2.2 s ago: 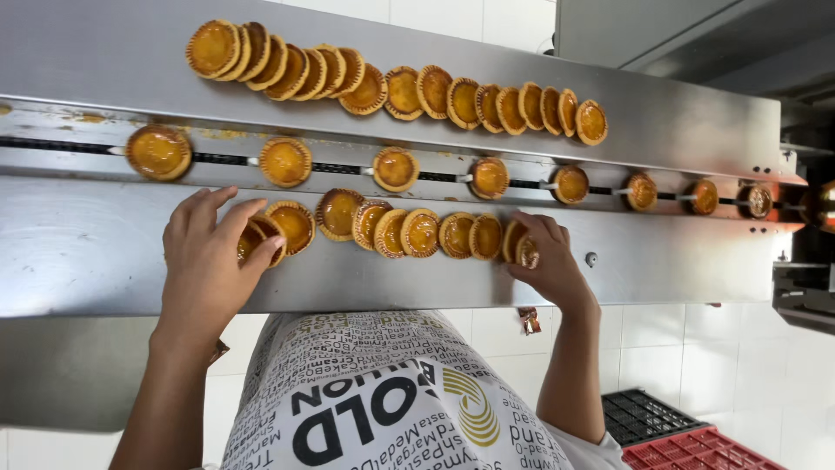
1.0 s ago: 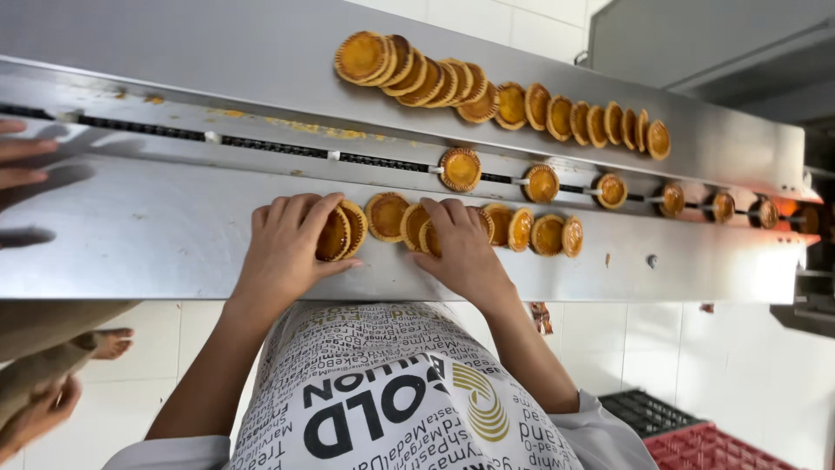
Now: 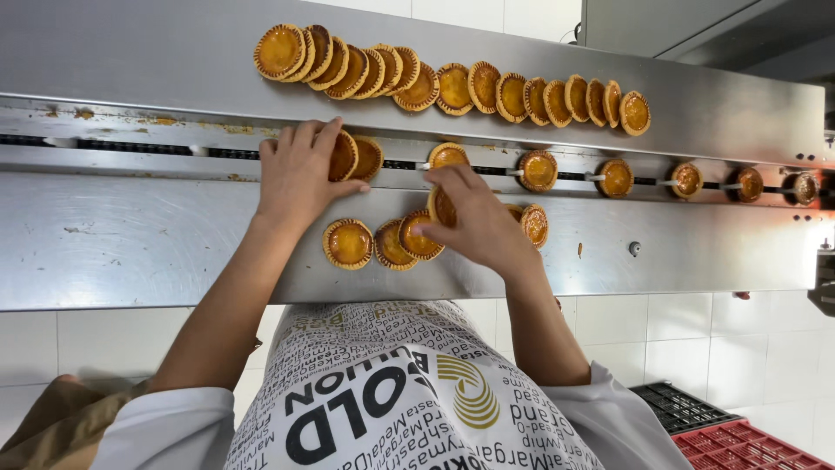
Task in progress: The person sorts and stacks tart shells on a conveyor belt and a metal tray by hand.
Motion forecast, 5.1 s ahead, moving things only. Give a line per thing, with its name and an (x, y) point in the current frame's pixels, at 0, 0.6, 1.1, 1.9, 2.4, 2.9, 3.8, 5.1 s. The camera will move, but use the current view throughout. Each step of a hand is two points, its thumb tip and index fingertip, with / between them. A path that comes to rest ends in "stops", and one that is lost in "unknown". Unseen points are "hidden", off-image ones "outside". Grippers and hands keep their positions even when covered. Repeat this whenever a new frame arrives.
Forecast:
stack of golden tarts: (444, 204) (416, 240) (434, 186) (428, 188) (348, 242) (393, 149) hidden hidden
glazed tart: (348, 243) (310, 262) (380, 275) (151, 169) hidden hidden hidden hidden
glazed tart: hidden hidden hidden hidden hidden hidden (447, 231) (316, 250)
few glazed tarts: hidden hidden hidden hidden hidden hidden (473, 238) (376, 171)
left hand: (362, 191)/(339, 123) (368, 279)/(359, 222) (411, 276)/(417, 236) (235, 175)/(234, 145) (205, 276)/(205, 250) (194, 286)/(195, 261) (243, 264)/(245, 240) (327, 270)/(324, 226)
right hand: (418, 230)/(424, 175) (401, 274)/(385, 215) (465, 171)/(422, 143) (448, 170)/(419, 153) (343, 269)/(340, 226) (366, 166)/(395, 133) (440, 184)/(446, 140) (354, 192)/(376, 142)

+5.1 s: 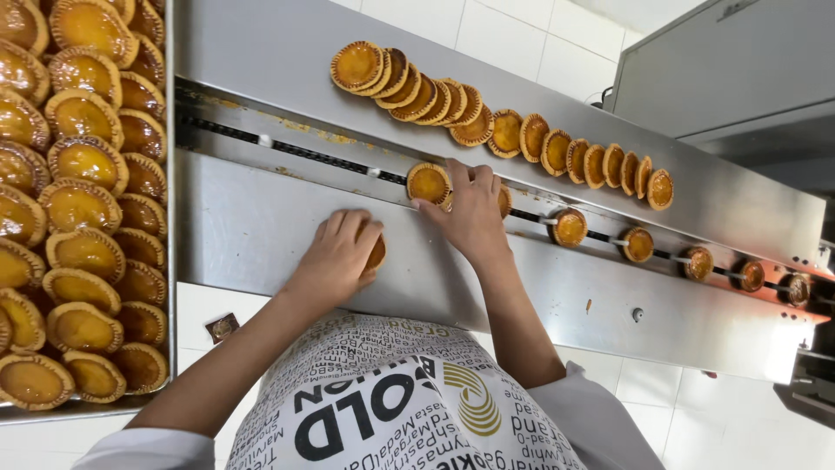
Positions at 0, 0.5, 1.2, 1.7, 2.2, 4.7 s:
glazed tart: (370, 251) (294, 138) hidden hidden hidden hidden
few glazed tarts: (444, 191) (422, 225) (227, 151) hidden hidden hidden
glazed tart: hidden hidden (57, 225) (52, 229) (95, 229) (533, 243)
small stack of glazed tarts: hidden hidden (61, 303) (37, 314) (23, 353) hidden
left hand: (371, 271)/(380, 229) (331, 167)/(318, 135) (145, 318)/(137, 298) (155, 323)/(77, 296) (111, 358)/(68, 343) (124, 291)/(168, 245)
right hand: (418, 205)/(449, 163) (411, 246)/(422, 205) (245, 168)/(228, 136) (119, 298)/(73, 269) (120, 207)/(93, 192) (499, 242)/(541, 215)

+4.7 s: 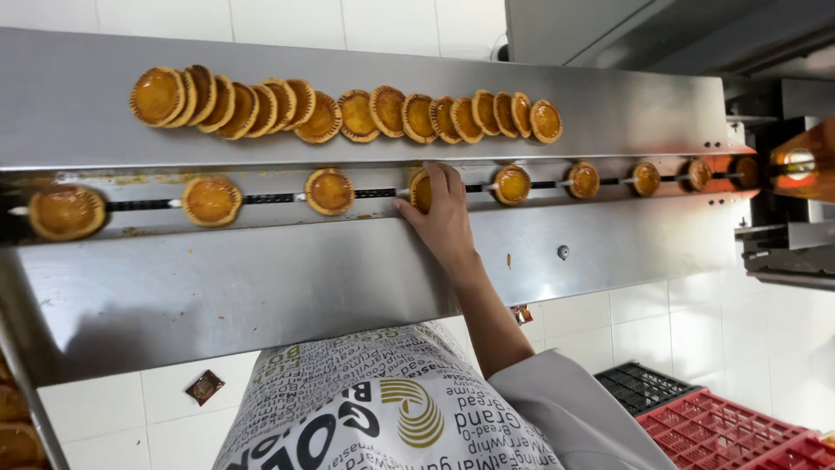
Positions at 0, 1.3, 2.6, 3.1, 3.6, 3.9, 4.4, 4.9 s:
handful of glazed tarts: hidden hidden outside (55, 413) outside outside outside outside
handful of glazed tarts: hidden hidden hidden (74, 300) outside outside outside outside
left hand: outside/(10, 296) (312, 320)/(316, 265) (94, 447)/(75, 439) (136, 385)/(82, 355) outside outside outside outside
right hand: (396, 200)/(427, 162) (340, 317)/(335, 252) (188, 379)/(147, 357) (97, 333)/(46, 308) outside outside outside outside

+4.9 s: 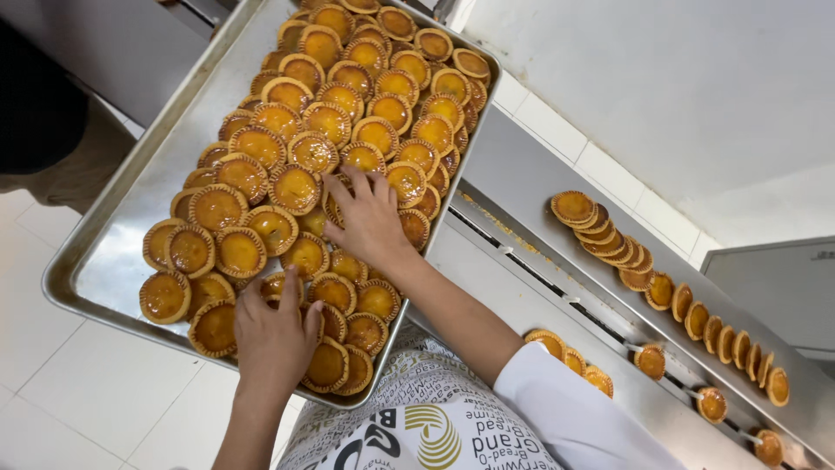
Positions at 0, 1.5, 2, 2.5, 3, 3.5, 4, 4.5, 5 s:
handful of glazed tarts: (279, 292) (608, 287) hidden hidden hidden hidden hidden hidden hidden
handful of glazed tarts: (343, 202) (698, 381) (638, 389) (622, 397) stops
stack of glazed tarts: hidden hidden hidden hidden hidden (312, 337) (289, 345) (314, 334) (320, 324)
tall stack of golden tarts: hidden hidden hidden hidden hidden (360, 378) (335, 373) (352, 356) (351, 364)
left hand: (318, 304)/(288, 264) (604, 313)/(611, 288) (605, 345)/(601, 324) (572, 361)/(569, 342) (529, 377)/(530, 355) (360, 357)/(348, 335) (322, 347)/(302, 323) (330, 361)/(336, 322) (322, 356)/(337, 319)
right hand: (323, 223)/(326, 176) (685, 375)/(723, 367) (618, 390)/(640, 361) (603, 408)/(619, 364) (608, 381)/(633, 348) (419, 353)/(406, 324) (349, 360)/(349, 343) (350, 379)/(344, 322) (346, 398)/(336, 358)

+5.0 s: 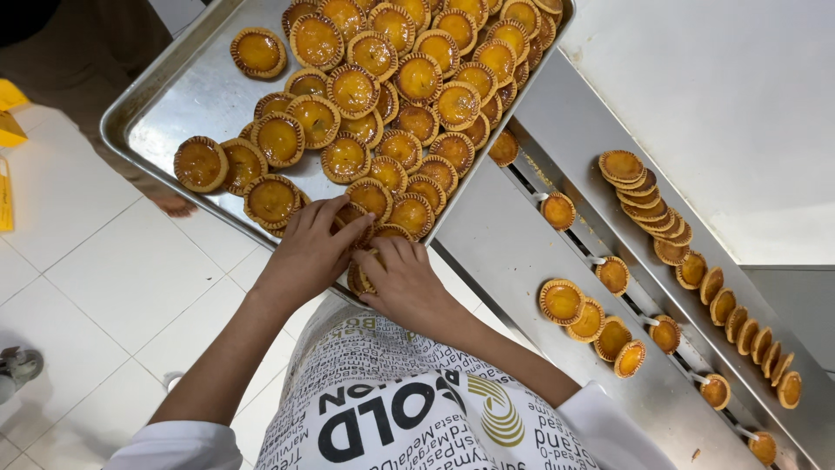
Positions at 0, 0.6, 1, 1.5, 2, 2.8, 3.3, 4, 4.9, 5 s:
stack of glazed tarts: (350, 221) (359, 203) (360, 205) (360, 201) (457, 234) (560, 275) (514, 250) (531, 272) (524, 260) (530, 264)
tall stack of golden tarts: (376, 258) (396, 239) (409, 212) (440, 180) (680, 292) (736, 383) (725, 360) (720, 344) (707, 344) (708, 343)
pair of glazed tarts: hidden hidden hidden hidden hidden (573, 302) (554, 298) (543, 299) stops
left hand: (346, 252)/(367, 218) (363, 237)/(372, 191) (362, 236)/(362, 193) (376, 229)/(359, 182) (474, 268)/(455, 208) (567, 295)/(581, 260) (563, 291)/(566, 278) (559, 262)/(560, 258) (515, 285)/(541, 264) (530, 274)/(545, 259)
right hand: (363, 295)/(360, 254) (376, 264)/(383, 235) (391, 248)/(383, 212) (416, 209)/(411, 187) (688, 302)/(663, 262) (734, 381)/(743, 373) (725, 356)/(729, 347) (737, 350)/(728, 334) (727, 363)/(711, 320) (731, 364)/(712, 320)

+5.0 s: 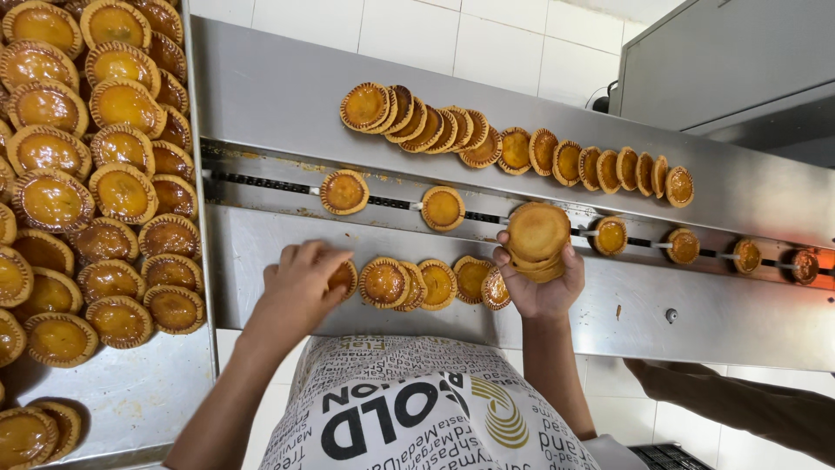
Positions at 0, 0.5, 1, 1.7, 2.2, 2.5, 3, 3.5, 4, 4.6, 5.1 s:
stack of glazed tarts: (338, 278) (344, 280) (346, 274) (316, 180) hidden hidden hidden hidden hidden hidden hidden
tall stack of golden tarts: (538, 240) (541, 242) (457, 216) (518, 231) (514, 230) (509, 229) (533, 229) (548, 233) (517, 252) (440, 212) (388, 277)
pair of glazed tarts: (390, 283) (390, 283) (390, 283) (390, 283) (410, 289) (369, 238) (262, 178) hidden hidden hidden hidden
glazed tart: (436, 283) (436, 283) (436, 283) (436, 283) (436, 283) (436, 283) (436, 283) (455, 286) (446, 287) (358, 266) (350, 263)
left hand: (342, 290)/(352, 259) (345, 306)/(358, 271) (338, 295)/(357, 267) (348, 204)/(344, 161) (408, 319)/(437, 275) (376, 260)/(390, 209) (339, 196)/(336, 173) (452, 310)/(481, 269) (439, 302)/(466, 271) (358, 285)/(378, 252) (353, 286)/(365, 262)
right hand: (569, 246)/(541, 203) (568, 247)/(543, 207) (439, 230)/(453, 192) (534, 217)/(517, 200) (545, 221)/(510, 190) (537, 223)/(506, 189) (556, 228)/(535, 190) (578, 229)/(552, 196) (515, 242)/(511, 221) (422, 228)/(436, 181) (390, 297)/(372, 252)

